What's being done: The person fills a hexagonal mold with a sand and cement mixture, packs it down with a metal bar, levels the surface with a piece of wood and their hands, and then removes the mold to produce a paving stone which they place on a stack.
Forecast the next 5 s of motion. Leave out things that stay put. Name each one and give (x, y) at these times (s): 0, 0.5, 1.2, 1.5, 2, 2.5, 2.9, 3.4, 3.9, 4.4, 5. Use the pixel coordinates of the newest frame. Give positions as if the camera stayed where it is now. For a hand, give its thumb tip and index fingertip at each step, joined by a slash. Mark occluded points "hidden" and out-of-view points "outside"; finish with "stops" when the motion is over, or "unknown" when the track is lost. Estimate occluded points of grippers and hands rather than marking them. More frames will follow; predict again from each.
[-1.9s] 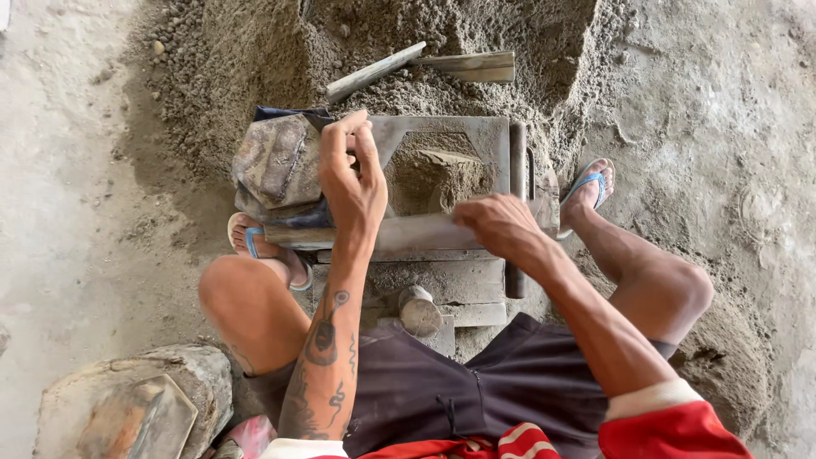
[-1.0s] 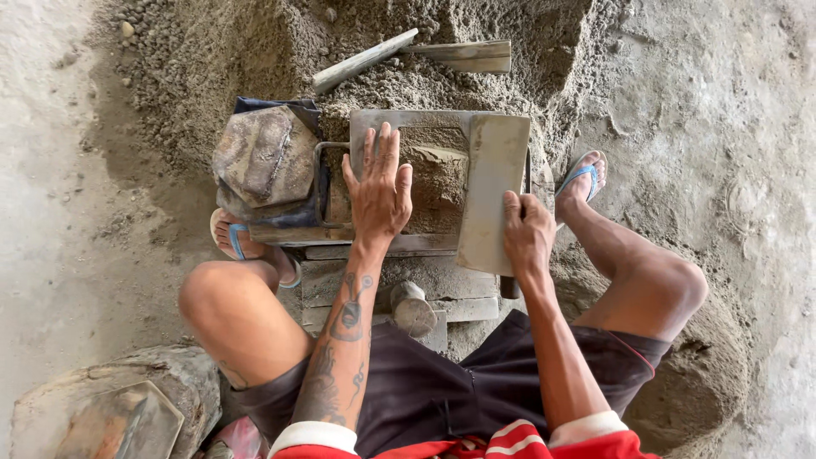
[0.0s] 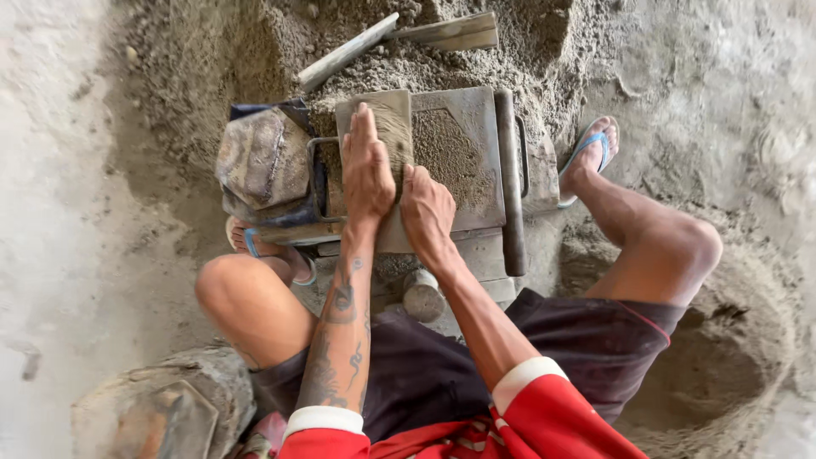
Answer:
flat rectangular metal scraper: (390, 166) (657, 205) (636, 348) (642, 345) (692, 339) stops
hexagonal press lid with handle: (264, 157) (264, 157) (264, 157) (264, 157) (264, 157) (264, 157) (264, 157) (264, 157) (257, 147) (249, 145) (412, 148)
left hand: (382, 145)/(373, 110) (743, 220)/(719, 146) (682, 326)/(637, 296) (686, 329)/(656, 305) (757, 276)/(762, 236) (364, 130)/(323, 112) (344, 140)/(300, 120) (521, 195)/(489, 97) (275, 148)/(237, 136) (259, 154)/(225, 146) (393, 168)/(389, 129)
right hand: (412, 177)/(414, 197) (704, 241)/(682, 245) (645, 361)/(630, 366) (644, 351)/(627, 348) outside/(814, 258) (626, 137)/(555, 129) (586, 137)/(528, 136) (574, 151)/(507, 144) (299, 118)/(285, 107) (275, 137)/(244, 115) (428, 169)/(428, 125)

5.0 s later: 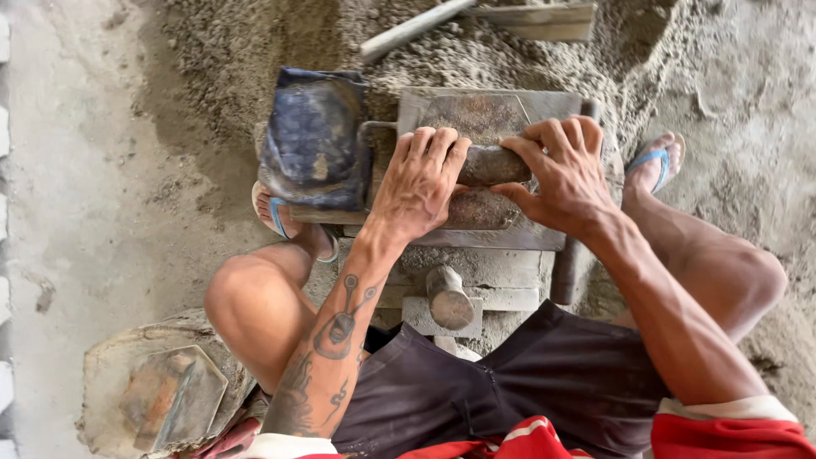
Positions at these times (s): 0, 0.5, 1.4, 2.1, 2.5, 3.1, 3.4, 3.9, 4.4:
thick metal bar: (576, 217) (576, 217) (576, 217) (591, 210) (492, 223) (654, 127) (516, 214) (531, 227) (536, 290)
left hand: (456, 181)/(463, 142) (471, 180)/(487, 153) (470, 183)/(476, 150) (420, 157)/(340, 137) (419, 156)/(336, 136) (426, 180)/(329, 128) (434, 182)/(336, 123) (435, 181)/(337, 127) (426, 169)/(334, 127)
right hand: (495, 189)/(506, 142) (508, 198)/(523, 157) (497, 197)/(510, 158) (596, 223)/(567, 265) (499, 240)/(489, 292) (563, 261)/(521, 291) (520, 255)/(501, 304) (542, 247)/(526, 297) (549, 305)/(540, 363)

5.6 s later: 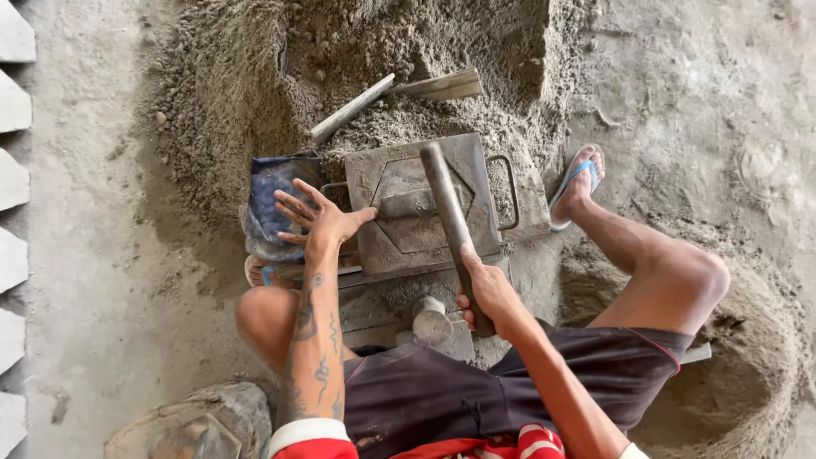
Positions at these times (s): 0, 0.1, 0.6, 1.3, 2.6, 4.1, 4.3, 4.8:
square metal mold with hexagonal cavity: (422, 204) (422, 204) (422, 204) (416, 200) (437, 322) (426, 296) stops
hexagonal press lid with handle: (420, 203) (420, 203) (420, 203) (420, 203) (441, 331) (441, 328) (441, 326) (424, 313)
thick metal bar: (456, 236) (446, 231) (544, 240) (535, 189) stops
left hand: (379, 211)/(294, 179) (379, 208)/(294, 179) (381, 201)/(309, 193) (361, 193)/(312, 195) (346, 307)/(362, 335) (443, 339)/(442, 312) (445, 340)/(441, 312) (433, 332)/(423, 299)
right hand: (464, 244)/(460, 290) (453, 248)/(451, 290) (551, 239)/(535, 281) (529, 217)/(539, 247) (508, 274)/(504, 283) (461, 346)/(452, 313) (459, 344)/(452, 313) (448, 330)/(438, 302)

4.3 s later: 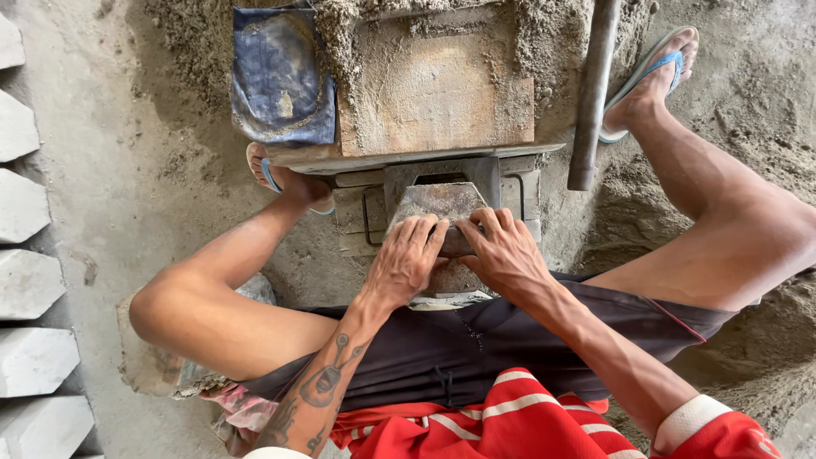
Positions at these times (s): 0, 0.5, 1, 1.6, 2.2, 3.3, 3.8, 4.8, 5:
hexagonal press lid with handle: (445, 237) (422, 219) (244, 61) (255, 72) (255, 72) hidden hidden hidden hidden
left hand: (446, 253)/(447, 222) (429, 241)/(423, 202) (265, 62)/(234, 54) (293, 155)/(292, 151) (368, 183)/(411, 194) unknown
right hand: (464, 260)/(460, 225) (451, 243)/(442, 209) (275, 54)/(240, 35) (373, 72)/(350, 56) (510, 180)/(497, 181) unknown

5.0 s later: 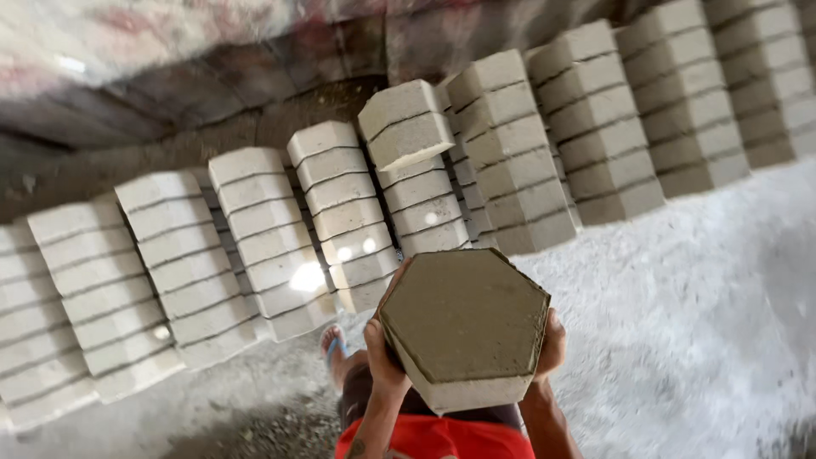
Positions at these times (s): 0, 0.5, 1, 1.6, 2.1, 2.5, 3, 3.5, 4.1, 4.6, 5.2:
hexagonal concrete paving stone: (464, 326) (445, 195) (427, 187) (428, 182) (426, 181) (425, 177) (423, 172) (423, 172) (423, 172) hidden hidden
black hexagonal base plate: hidden hidden (435, 210) (435, 202) (432, 200) (431, 195) (431, 207) (457, 352) outside outside outside
left hand: (368, 326)/(400, 278) (397, 190)/(417, 196) (383, 179)/(389, 176) (384, 170)/(388, 171) (384, 168)/(387, 170) (380, 161)/(379, 166) (388, 213)/(394, 210) (407, 352)/(416, 337) outside outside outside
right hand: (551, 314)/(507, 291) (484, 178)/(466, 177) (470, 170)/(461, 171) (470, 170)/(463, 171) (464, 166)/(456, 167) (465, 164)/(456, 165) (452, 201)/(464, 193) (482, 316)/(473, 317) outside outside outside

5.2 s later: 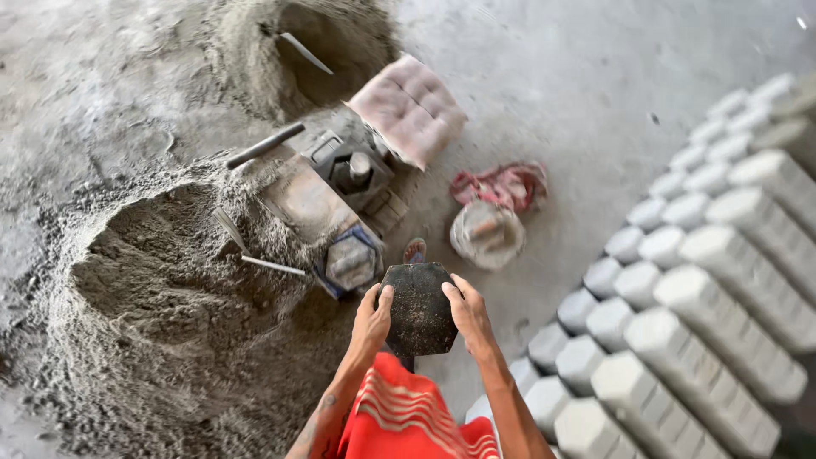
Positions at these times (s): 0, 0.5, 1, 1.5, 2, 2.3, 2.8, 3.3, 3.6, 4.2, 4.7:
square metal mold with hexagonal cavity: (349, 170) (349, 170) (349, 170) (349, 170) (349, 170) (349, 170) (349, 170) (349, 170) (349, 170) (349, 170) (353, 189)
black hexagonal base plate: (420, 309) (335, 130) (284, 148) (296, 202) (300, 207) (306, 199) (306, 199) (311, 211) (298, 221) (294, 215) (301, 232)
left hand: (389, 286)/(383, 284) (310, 143)/(307, 160) (279, 174)/(291, 193) (305, 205)/(305, 227) (316, 204)/(304, 221) (333, 189)/(333, 196) (316, 154)/(302, 166) (315, 209)/(313, 228) (301, 212)/(299, 230) (301, 202)/(297, 222) (374, 235)/(378, 235)
right hand: (445, 279)/(454, 273) (336, 99)/(340, 97) (269, 141)/(263, 140) (298, 194)/(276, 197) (302, 199)/(281, 204) (321, 171)/(305, 176) (297, 163)/(311, 180) (330, 189)/(297, 206) (321, 198)/(286, 212) (317, 192)/(283, 208) (322, 164)/(319, 165)

